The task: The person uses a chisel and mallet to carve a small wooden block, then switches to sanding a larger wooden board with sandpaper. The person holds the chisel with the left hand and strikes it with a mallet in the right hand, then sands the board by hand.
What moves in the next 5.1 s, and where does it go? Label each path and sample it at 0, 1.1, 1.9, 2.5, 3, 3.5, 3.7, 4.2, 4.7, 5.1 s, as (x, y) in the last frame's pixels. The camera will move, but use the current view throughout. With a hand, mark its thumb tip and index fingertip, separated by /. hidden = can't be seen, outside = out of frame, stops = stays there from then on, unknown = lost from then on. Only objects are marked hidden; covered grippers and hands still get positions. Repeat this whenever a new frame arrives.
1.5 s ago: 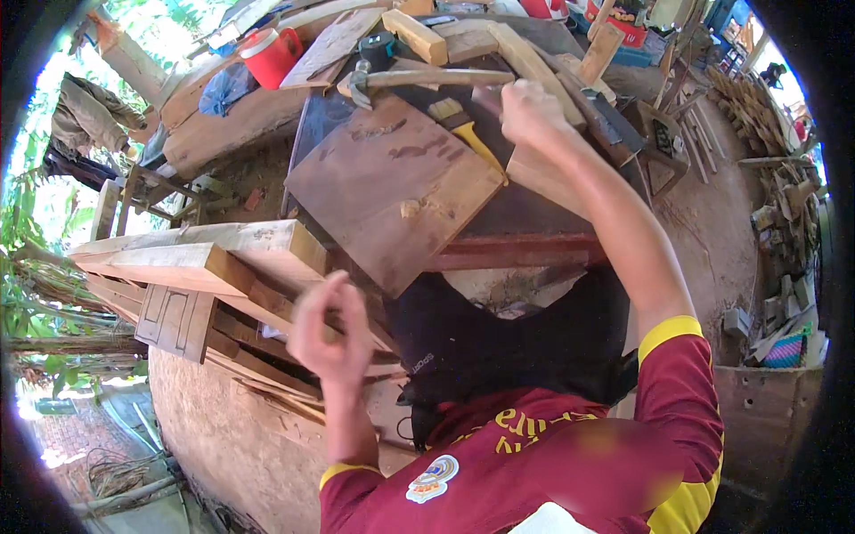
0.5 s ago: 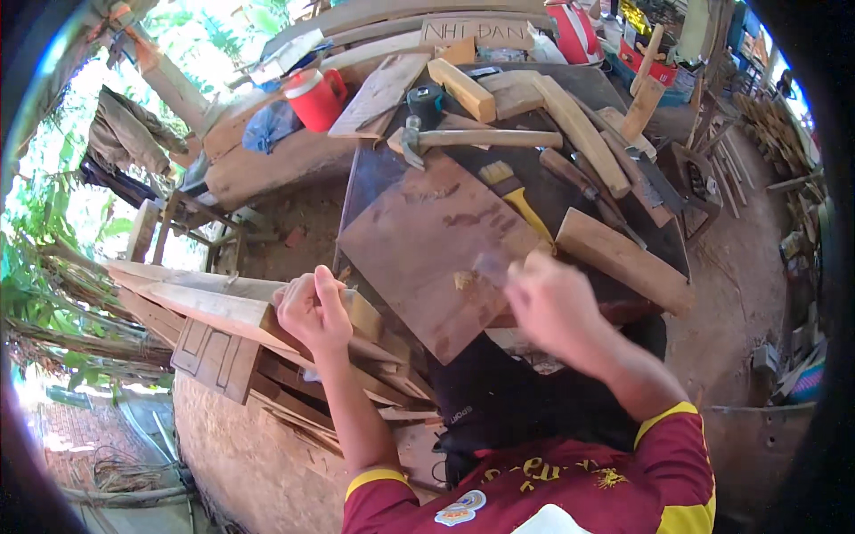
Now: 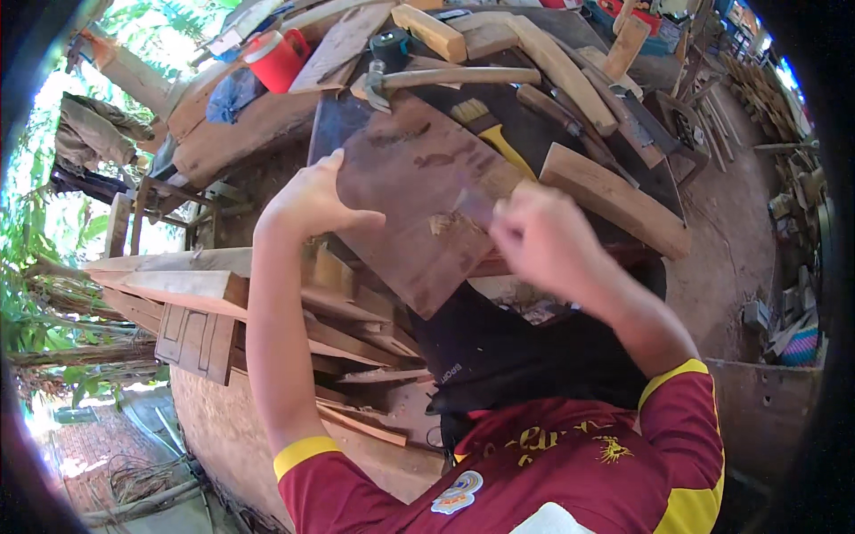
folded reddish-brown sandpaper: (477, 207) (502, 146) (493, 177) (449, 222) (462, 216) (466, 242) (460, 243) (470, 198) (454, 178) (498, 207)
square brown wooden board: (417, 198) (432, 203) (424, 207) (429, 209) (429, 210) (433, 208) (432, 207) (426, 213) (417, 213) (419, 208)
left hand: (370, 222)/(329, 153) (371, 234)/(342, 187) (364, 241)/(341, 178) (366, 241)/(342, 175) (361, 238)/(341, 173) (352, 236)/(336, 164) stops
right hand: (512, 218)/(521, 219) (513, 184)/(522, 188) (517, 190)/(524, 194) (491, 219)/(496, 217) (499, 223)/(514, 227) (512, 251)/(514, 244) (506, 236)/(507, 232) (505, 212)/(493, 202) (483, 204)/(479, 195) (503, 230)/(513, 226)

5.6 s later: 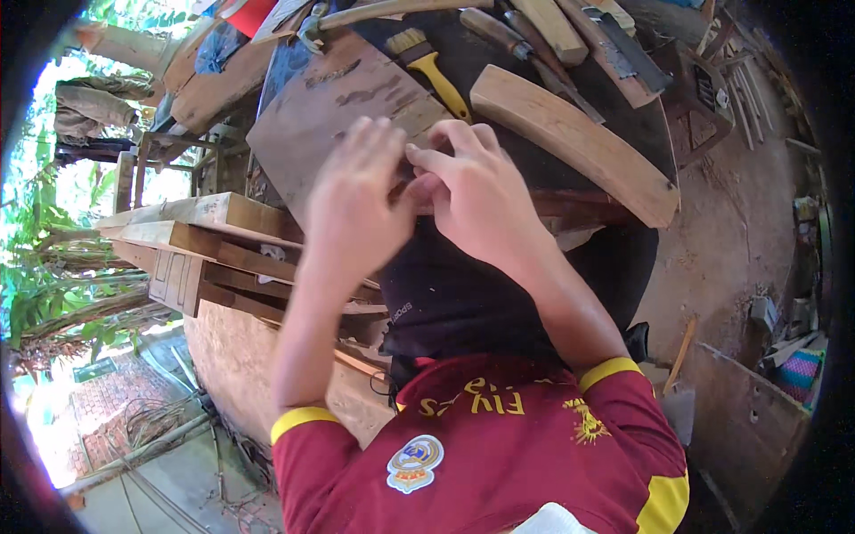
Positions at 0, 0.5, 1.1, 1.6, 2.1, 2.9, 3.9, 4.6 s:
folded reddish-brown sandpaper: (405, 174) (414, 144) (400, 109) (396, 91) (419, 85) (436, 90) (420, 100) (333, 170)
left hand: (409, 170)/(382, 123) (379, 152)/(359, 127) (378, 141)/(370, 116) (390, 129)/(381, 98) (417, 127)/(407, 99) (433, 129)/(423, 108) (405, 137)/(409, 102) (348, 204)/(337, 180)
right hand: (432, 172)/(424, 154) (472, 149)/(467, 120) (450, 168)/(459, 128) (452, 171)/(450, 136) (452, 173)/(452, 135) (478, 168)/(518, 85) (465, 174)/(488, 96) (450, 181)/(437, 142)

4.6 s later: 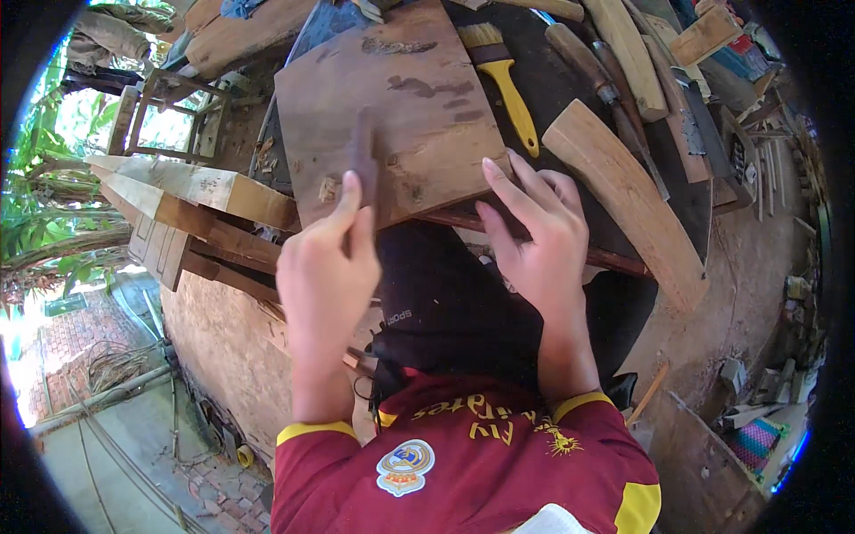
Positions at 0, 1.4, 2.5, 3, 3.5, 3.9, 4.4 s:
folded reddish-brown sandpaper: (362, 163) (464, 163) (394, 145) (472, 164) (438, 147) (308, 189) (309, 143)
left hand: (373, 207)/(364, 175) (468, 225)/(456, 186) (403, 189)/(395, 175) (451, 232)/(446, 187) (440, 203)/(422, 170) (324, 217)/(312, 199) (328, 169)/(316, 174)
right hand: (491, 205)/(491, 161) (530, 209)/(511, 153) (534, 209)/(510, 155) (529, 211)/(507, 156) (522, 213)/(503, 158) (525, 212)/(508, 157) (530, 205)/(505, 159)

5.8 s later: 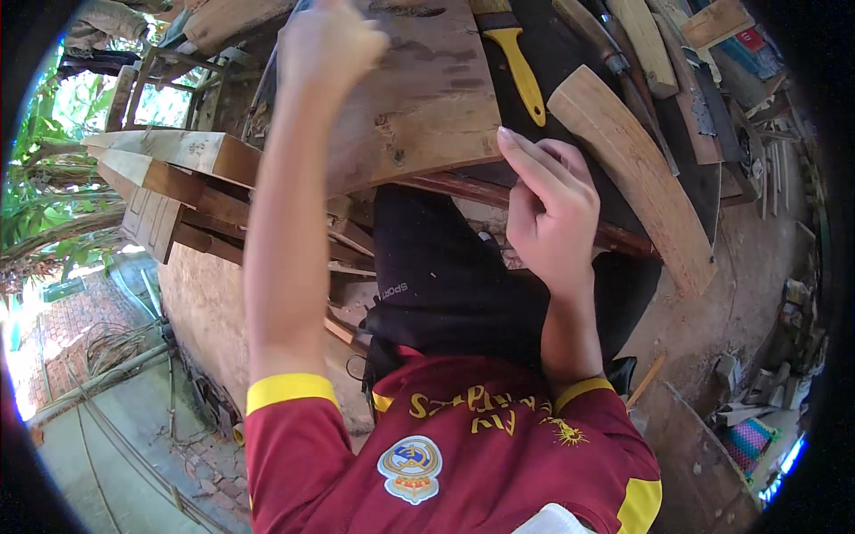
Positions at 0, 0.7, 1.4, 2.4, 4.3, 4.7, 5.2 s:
folded reddish-brown sandpaper: hidden (293, 156) (323, 98) (381, 81) (327, 120) (362, 124) (466, 125)
square brown wooden board: (401, 87) (383, 93) (386, 86) (382, 84) (382, 91) stops
left hand: (374, 31)/(353, 42) (321, 181)/(302, 168) (354, 128)/(339, 117) (406, 124)/(397, 134) (339, 153)/(325, 132) (380, 168)/(368, 140) (456, 181)/(451, 153)
right hand: (533, 176)/(504, 133) (534, 174)/(507, 134) (532, 174)/(507, 135) (534, 174)/(509, 137) (488, 174)/(480, 126) (468, 212)/(486, 127) (469, 196)/(571, 83)

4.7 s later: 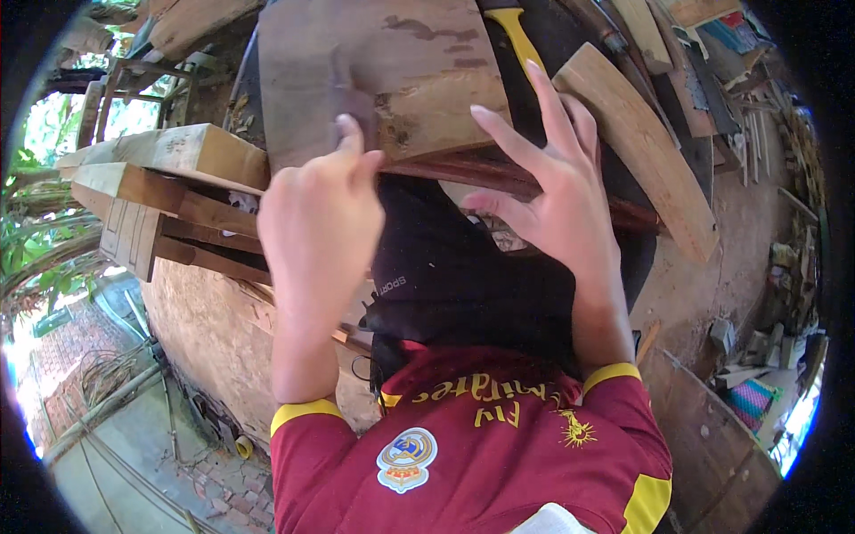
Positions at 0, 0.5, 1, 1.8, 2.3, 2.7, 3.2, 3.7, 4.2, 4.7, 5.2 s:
folded reddish-brown sandpaper: (353, 109) (466, 104) (309, 142) (500, 106) (480, 89) (478, 82) (452, 72) (469, 87) (552, 84) (540, 87) (537, 95)
square brown wooden board: (377, 73) (377, 73) (377, 73) (377, 73) (380, 87) (378, 88) (371, 92) (377, 90) (387, 89) stops
left hand: (377, 154)/(359, 126) (461, 163)/(451, 134) (324, 172)/(304, 146) (431, 126)/(410, 71) (410, 80)/(385, 54) (407, 83)/(391, 56) (402, 82)/(398, 53) (404, 77)/(395, 47) (400, 78)/(392, 51) unknown
right hand: (472, 195)/(488, 105) (472, 178)/(577, 57) (480, 214)/(481, 129) (488, 178)/(501, 109) (489, 153)/(494, 100) (477, 138)/(489, 89) (459, 124)/(459, 77) (454, 96)/(457, 61) (605, 86)/(561, 62) (547, 105)/(545, 75) (613, 96)/(572, 80)

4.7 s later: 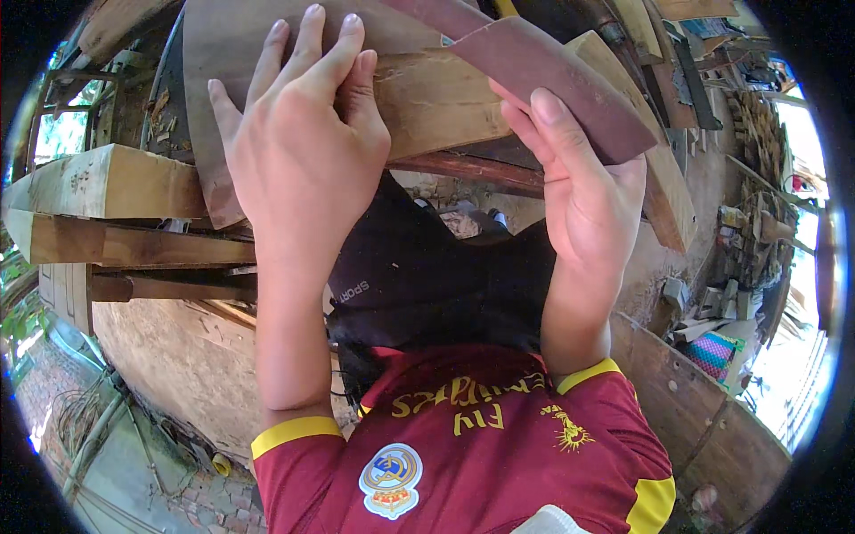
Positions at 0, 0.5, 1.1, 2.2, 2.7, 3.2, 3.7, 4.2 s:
folded reddish-brown sandpaper: (541, 73) (541, 84) (525, 79) (516, 55) (510, 38) (493, 36) (483, 72) (445, 85)
square brown wooden board: (344, 69) (344, 70) (338, 72) (340, 66) (341, 75) (323, 72) (326, 78) (337, 73)
right hand: (552, 95)/(544, 59) (633, 98)/(581, 70) (463, 177)/(482, 120) (486, 146)/(493, 89) (472, 121)/(482, 69) (469, 118)/(463, 69) (435, 177)/(445, 108) (412, 196)/(407, 125)

